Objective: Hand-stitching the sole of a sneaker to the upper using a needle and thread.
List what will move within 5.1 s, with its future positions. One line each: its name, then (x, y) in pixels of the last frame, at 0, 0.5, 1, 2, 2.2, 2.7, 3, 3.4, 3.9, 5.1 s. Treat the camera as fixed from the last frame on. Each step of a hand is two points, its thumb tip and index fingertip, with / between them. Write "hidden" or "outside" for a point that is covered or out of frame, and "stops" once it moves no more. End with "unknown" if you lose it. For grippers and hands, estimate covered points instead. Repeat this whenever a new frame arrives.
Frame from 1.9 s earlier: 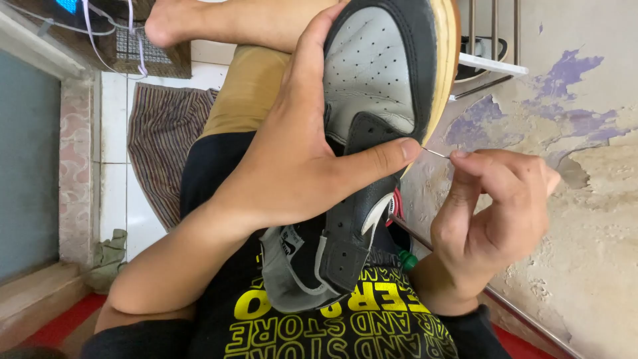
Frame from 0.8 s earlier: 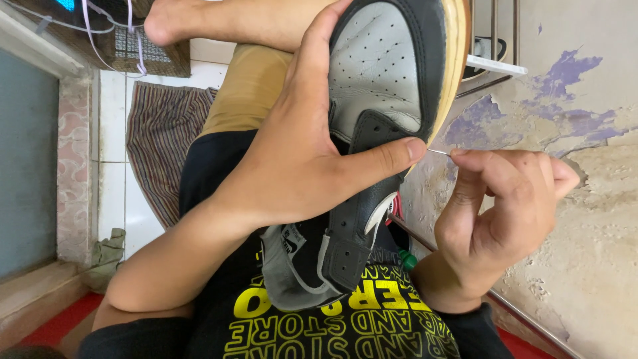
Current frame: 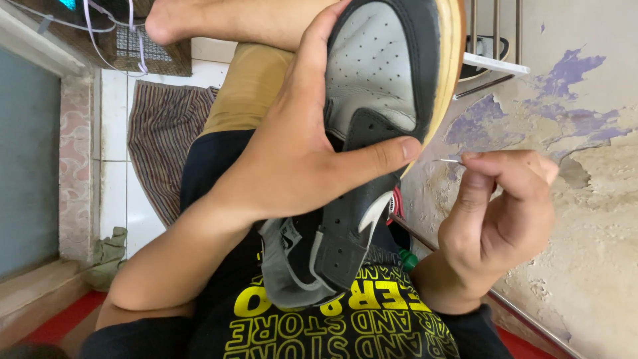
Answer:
black and grey sneaker: (371, 138) (288, 143) (220, 156) (235, 167) (234, 168) (222, 167) (203, 164) (197, 155) stops
thin metal pick tool: (461, 162) (340, 197) (332, 187) (347, 186) (346, 188) (345, 193) (341, 212) (331, 230) stops
left hand: (408, 148)/(341, 4) (295, 191)/(305, 31) (232, 190)/(156, 55) (258, 198)/(172, 65) (256, 201)/(179, 57) (237, 193)/(175, 65) (214, 188)/(159, 70) (200, 172)/(173, 106) (192, 163)/(185, 127) (195, 166)/(183, 124)
right hand: (479, 159)/(470, 164) (347, 198)/(335, 188) (337, 184)/(322, 181) (338, 185)/(305, 195) (329, 183)/(311, 198) (331, 186)/(311, 199) (326, 212)/(317, 232) (313, 235)/(313, 241) (316, 239)/(315, 245) (318, 234)/(314, 244)

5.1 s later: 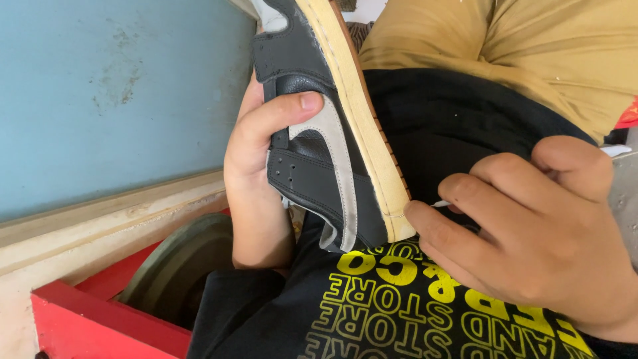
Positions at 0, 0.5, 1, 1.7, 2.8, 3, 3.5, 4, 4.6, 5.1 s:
thin metal pick tool: (447, 203) (446, 202) (444, 205) (499, 194) (449, 206) (450, 205) (450, 202) (446, 202) (467, 188) (448, 188)
left hand: (316, 100)/(314, 53) (316, 99)/(311, 43) (315, 98)/(316, 64) (314, 103)/(317, 59) (317, 102)/(313, 58) (317, 101)/(314, 58) (317, 100)/(316, 55) (318, 98)/(306, 45) (320, 112)/(323, 56) (318, 114)/(329, 51)
right hand: (434, 203)/(427, 214) (431, 200)/(426, 209) (438, 204)/(430, 215) (486, 187)/(454, 187) (429, 209)/(426, 214) (432, 205)/(426, 212) (431, 204)/(425, 211) (431, 205)/(430, 208) (440, 193)/(420, 191) (430, 184)/(410, 194)

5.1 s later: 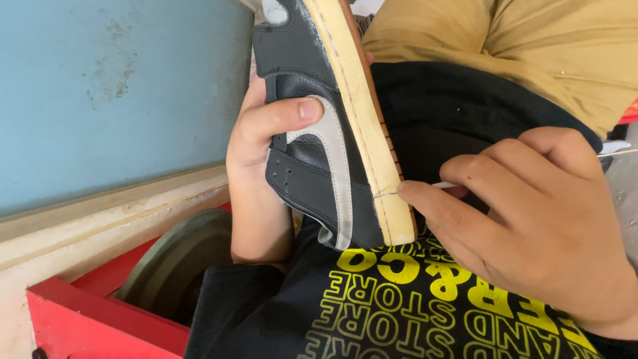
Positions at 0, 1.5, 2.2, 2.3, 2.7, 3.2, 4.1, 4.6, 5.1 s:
black and grey sneaker: (321, 89) (325, 91) (321, 89) (321, 90) (384, 93) (352, 66) (362, 81) stops
thin metal pick tool: (451, 184) (445, 189) (444, 199) (455, 189) (470, 151) (474, 163) (487, 184) (484, 185) (482, 186)
left hand: (317, 107)/(329, 41) (319, 108)/(311, 37) (316, 108)/(315, 45) (318, 107)/(319, 43) (299, 183)/(369, 54) (364, 196)/(354, 125) (384, 198)/(364, 145) (384, 197)/(358, 118) (384, 197)/(357, 120)
right hand: (432, 180)/(412, 190) (427, 192)/(411, 193) (445, 198)/(408, 207) (440, 185)/(417, 198) (402, 194)/(433, 149) (451, 174)/(433, 150) (482, 183)/(428, 185) (469, 174)/(432, 187) (481, 177)/(432, 187)

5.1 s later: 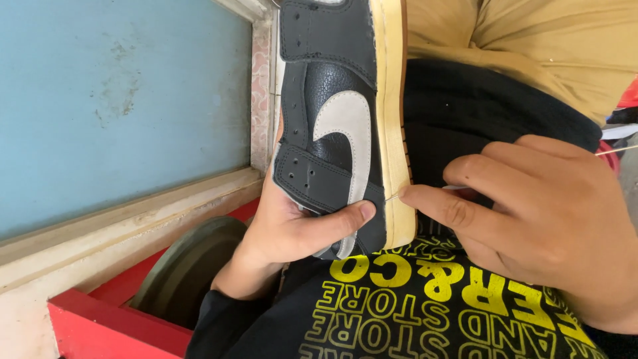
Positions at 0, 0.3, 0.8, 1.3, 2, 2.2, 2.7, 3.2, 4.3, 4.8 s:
black and grey sneaker: (343, 92) (346, 93) (349, 95) (351, 94) (355, 94) (357, 95) (358, 97) (358, 98) stops
thin metal pick tool: (459, 187) (461, 188) (464, 189) (472, 188) (400, 201) stops
left hand: (367, 203)/(336, 129) (369, 203)/(330, 114) (370, 204)/(327, 106) (372, 205)/(330, 105) (373, 205)/(319, 92) (373, 205)/(320, 90) (375, 204)/(314, 81) stops
right hand: (457, 179)/(411, 190) (456, 181)/(410, 191) (455, 185)/(407, 191) (451, 183)/(408, 188) (451, 183)/(411, 188) (452, 187)/(410, 190) (450, 187)/(411, 193) stops

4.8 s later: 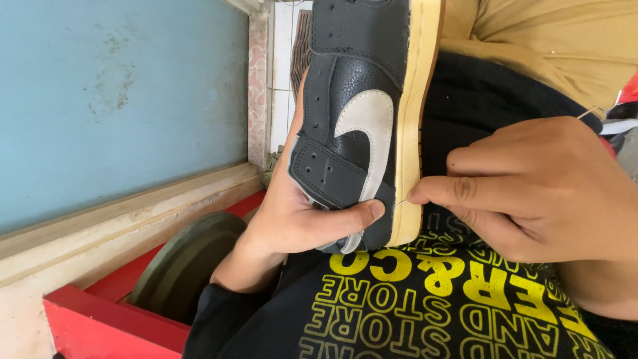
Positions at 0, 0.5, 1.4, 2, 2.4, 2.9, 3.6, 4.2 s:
black and grey sneaker: (365, 91) (365, 92) (361, 88) (364, 87) (362, 88) (360, 88) (350, 87) (345, 83)
thin metal pick tool: (403, 201) (402, 201) (404, 198) (406, 199) (405, 202) (405, 206) (482, 179) (463, 190)
left hand: (377, 200)/(313, 71) (378, 203)/(319, 71) (376, 201)/(349, 111) (379, 200)/(330, 83) (375, 202)/(336, 89) (375, 202)/(347, 109) (373, 203)/(358, 171) (370, 200)/(345, 171)
right hand: (450, 186)/(412, 187) (447, 190)/(410, 185) (436, 187)/(406, 184) (437, 187)/(406, 188) (439, 192)/(406, 192) (458, 195)/(413, 192) (467, 178)/(420, 187) (461, 203)/(420, 196)

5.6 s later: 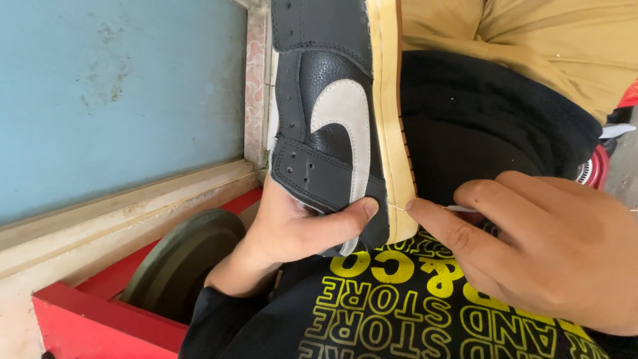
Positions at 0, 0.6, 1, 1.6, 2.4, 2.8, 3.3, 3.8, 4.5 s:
black and grey sneaker: (339, 84) (332, 79) (329, 77) (327, 76) (334, 78) (334, 78) (332, 74) (328, 71) (333, 79)
thin metal pick tool: (464, 208) (451, 201) (452, 200) (451, 198) (478, 197) (468, 199) (454, 196) (454, 193) (435, 141)
left hand: (370, 200)/(345, 174) (368, 193)/(340, 183) (367, 191)/(343, 176) (367, 190)/(341, 178) (369, 192)/(339, 189) (371, 191)/(344, 186) (367, 189)/(347, 176) (368, 188)/(345, 180) (372, 192)/(343, 187)
right hand: (466, 224)/(419, 203) (455, 220)/(415, 199) (450, 211)/(412, 194) (424, 202)/(423, 199) (461, 191)/(419, 197) (455, 195)/(415, 196) (459, 200)/(415, 191) (457, 199)/(414, 187) (502, 148)/(439, 132)

